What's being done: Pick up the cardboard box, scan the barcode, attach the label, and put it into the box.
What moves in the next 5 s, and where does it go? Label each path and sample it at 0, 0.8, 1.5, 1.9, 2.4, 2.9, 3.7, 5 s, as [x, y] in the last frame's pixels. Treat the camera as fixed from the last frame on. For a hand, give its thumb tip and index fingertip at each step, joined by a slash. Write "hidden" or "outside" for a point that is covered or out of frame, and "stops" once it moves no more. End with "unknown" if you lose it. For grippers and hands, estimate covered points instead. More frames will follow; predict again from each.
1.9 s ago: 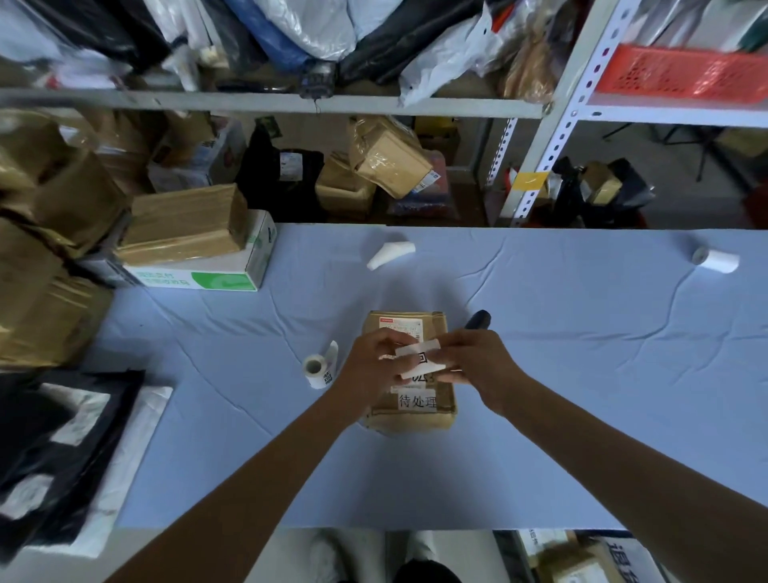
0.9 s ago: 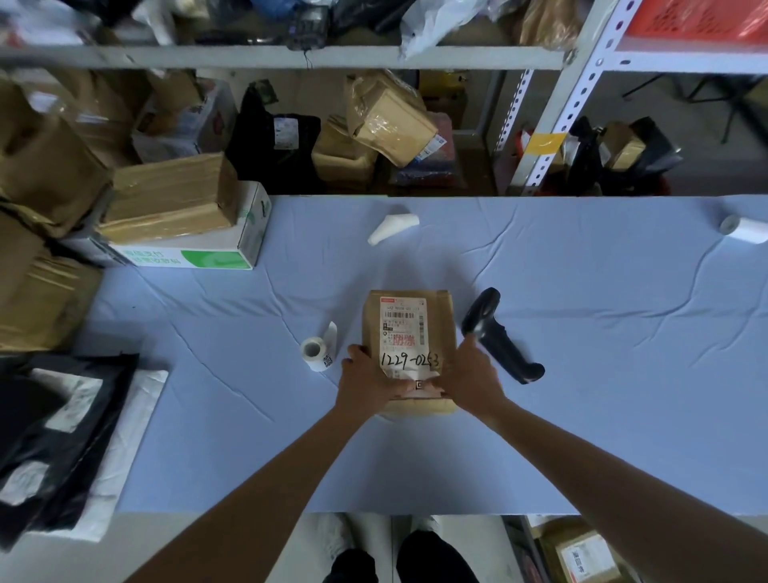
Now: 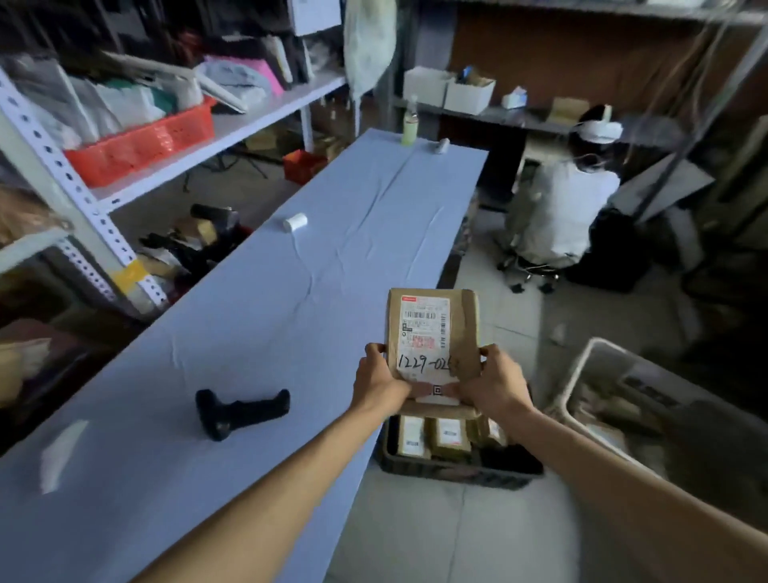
small cardboard box with handwritten numbers: [433, 351] [522, 306] [479, 365] [481, 387] [495, 353] hidden hidden hidden
white sticker with black characters: [437, 389] [522, 333] [480, 384] [480, 403] [491, 362] hidden hidden hidden
left hand: [434, 386]/[393, 354] [519, 331]/[479, 311] [470, 368]/[460, 349] [469, 387]/[457, 366] [469, 303]/[454, 286] [374, 230]/[342, 216] outside outside
right hand: [441, 391]/[467, 366] [532, 323]/[550, 323] [488, 373]/[498, 373] [479, 380]/[489, 380] [476, 293]/[483, 287] [387, 216]/[393, 201] outside outside

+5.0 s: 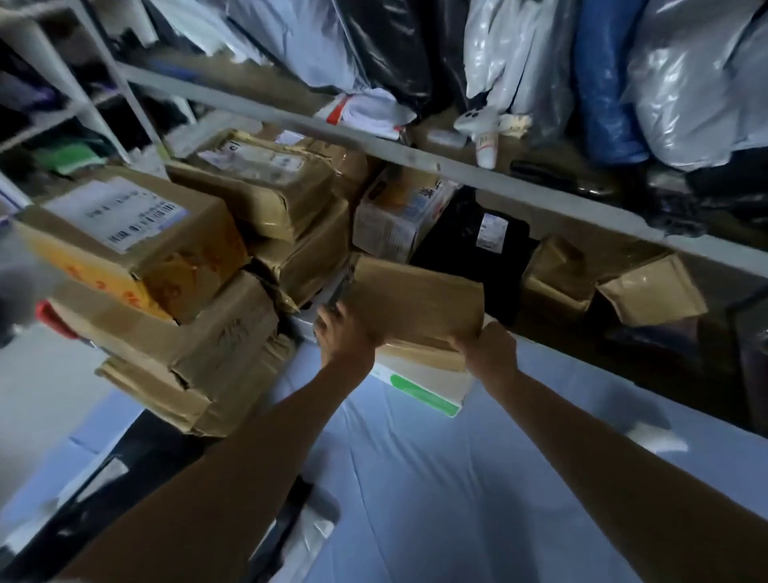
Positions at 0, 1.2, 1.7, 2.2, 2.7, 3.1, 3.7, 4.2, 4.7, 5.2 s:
flat brown cardboard box: [414, 309] outside outside outside outside outside outside outside outside outside
left hand: [385, 333]/[334, 301] outside/[595, 579] outside outside outside outside outside outside outside outside
right hand: [449, 332]/[475, 336] outside outside outside outside outside outside outside outside outside

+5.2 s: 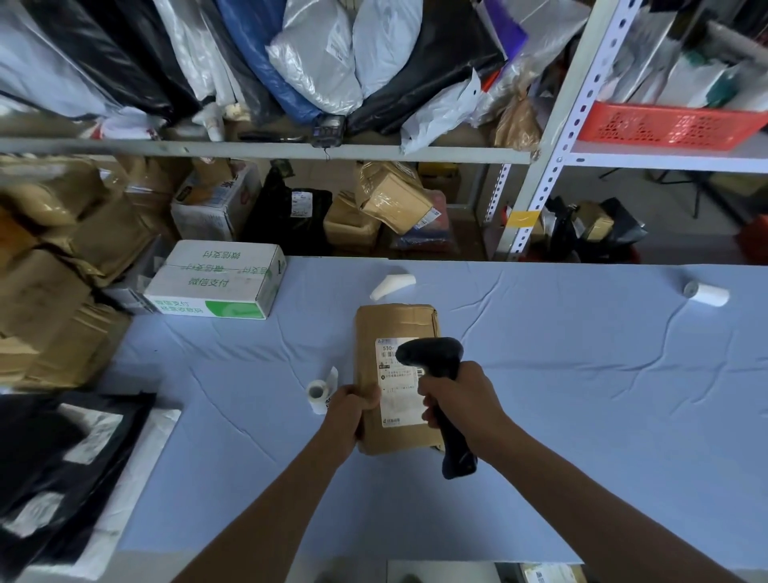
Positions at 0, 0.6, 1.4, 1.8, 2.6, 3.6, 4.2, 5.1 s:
flat brown cardboard box: [400, 379] [398, 381] [399, 408] stops
black barcode scanner: [444, 391] [436, 390] [468, 380] [477, 398] stops
roll of white printed labels: [319, 396] [319, 396] [324, 383] [329, 389] [346, 386] [341, 385] [340, 395] [330, 401]
white sticker with black characters: hidden hidden hidden [338, 392] [346, 381] [338, 388] [340, 395] [386, 349]
left hand: [381, 398]/[374, 390] [378, 398]/[377, 391] [327, 411]/[326, 374] [335, 404]/[329, 377] [340, 358]/[349, 373] [355, 407]/[344, 388] [343, 409]/[326, 403] [328, 395]/[335, 382]
right hand: [423, 389]/[424, 386] [417, 390]/[420, 385] [457, 401]/[481, 379] [427, 382]/[439, 348] [343, 399]/[345, 355] [343, 388]/[359, 393] [348, 403]/[359, 402] [392, 340]/[393, 351]

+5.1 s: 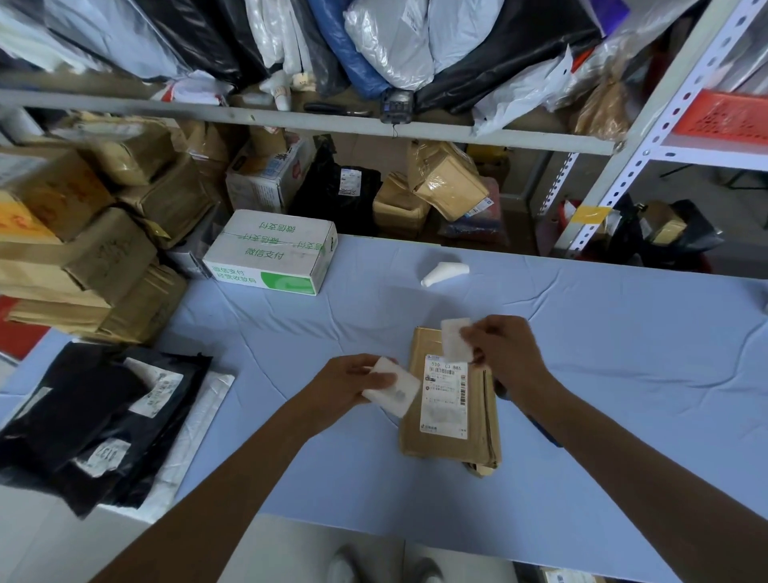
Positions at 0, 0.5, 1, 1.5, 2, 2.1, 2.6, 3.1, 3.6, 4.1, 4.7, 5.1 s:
flat brown cardboard box: [450, 399] [450, 399] [450, 399] [450, 399] [450, 399] [450, 399] [448, 393] [558, 350] outside outside outside outside
roll of white printed labels: [391, 386] [367, 391] [360, 359] stops
white sticker with black characters: [456, 340] [451, 394] [436, 382] [465, 394] [446, 410] [445, 411] [444, 408] [556, 371] outside outside outside outside
left hand: [392, 379]/[397, 367] [365, 398]/[362, 374] [421, 364]/[428, 385] [452, 389]/[448, 381] [437, 403]/[434, 400] [436, 408]/[437, 403] [438, 397]/[408, 388] [554, 354]/[511, 330] outside outside outside outside
right hand: [463, 331]/[464, 342] [455, 380]/[460, 394] [460, 397]/[459, 388] [478, 389]/[493, 383] [459, 410]/[470, 402] [457, 407]/[472, 401] [453, 405]/[500, 393] [574, 375]/[631, 380] outside unknown

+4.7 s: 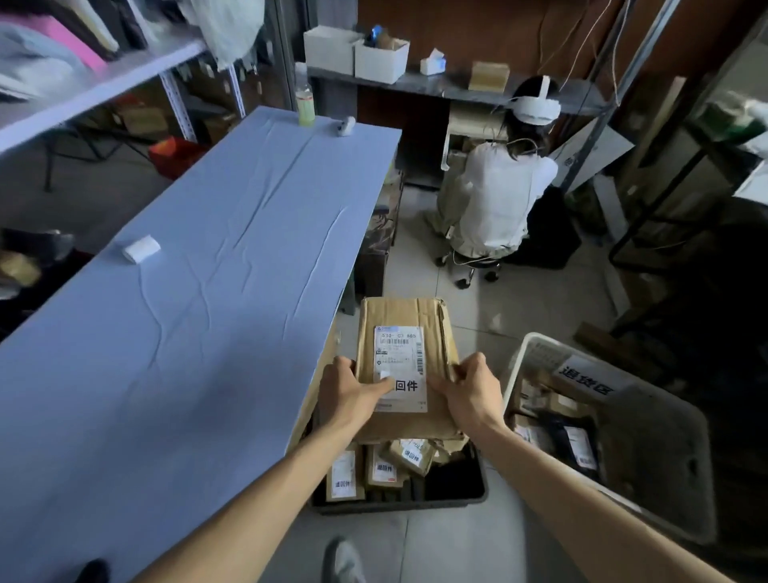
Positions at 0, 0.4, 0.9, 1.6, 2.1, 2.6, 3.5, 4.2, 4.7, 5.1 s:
flat brown cardboard box: [406, 370] [380, 402] [354, 415] [363, 415] [363, 415] hidden hidden hidden hidden hidden
white sticker with black characters: [402, 386] [376, 412] [347, 419] hidden hidden hidden hidden hidden hidden hidden
left hand: [394, 378]/[362, 370] [370, 412]/[353, 401] [353, 431]/[339, 418] [381, 382]/[361, 378] [246, 309]/[218, 313] unknown
right hand: [443, 376]/[458, 375] [403, 403]/[414, 403] [373, 410]/[380, 419] [394, 370]/[408, 379] [286, 277]/[315, 273] unknown

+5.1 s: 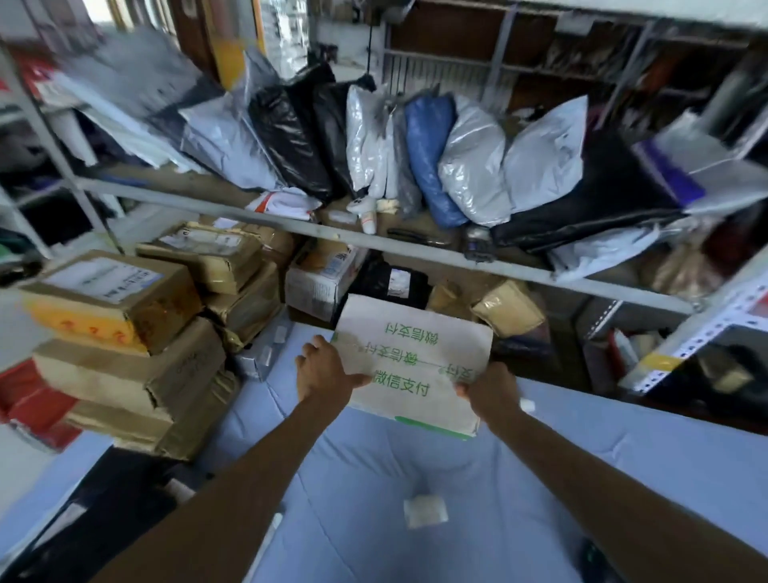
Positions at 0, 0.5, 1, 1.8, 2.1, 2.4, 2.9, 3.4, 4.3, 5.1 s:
white cardboard box with green print: [412, 364] [505, 476] [571, 498] [585, 521] [573, 507] [546, 505] [514, 528] [523, 522] [529, 539] [517, 549]
black barcode scanner: [594, 561] [594, 561] [594, 561] [594, 561] [594, 561] [594, 561] [610, 567] [656, 560] [649, 539] outside
left hand: [374, 373]/[319, 343] [447, 481]/[416, 470] [553, 525]/[507, 492] [574, 538]/[549, 533] outside/[549, 534] outside/[511, 533] outside/[484, 557] outside/[491, 537] outside/[505, 560] [451, 507]/[398, 490]
right hand: [451, 384]/[475, 377] [576, 530]/[603, 534] [662, 556]/[664, 565] [664, 568]/[617, 532] [651, 568]/[615, 519] [628, 536]/[629, 554] outside/[624, 570] outside/[657, 567] [655, 574]/[662, 562] outside/[621, 581]

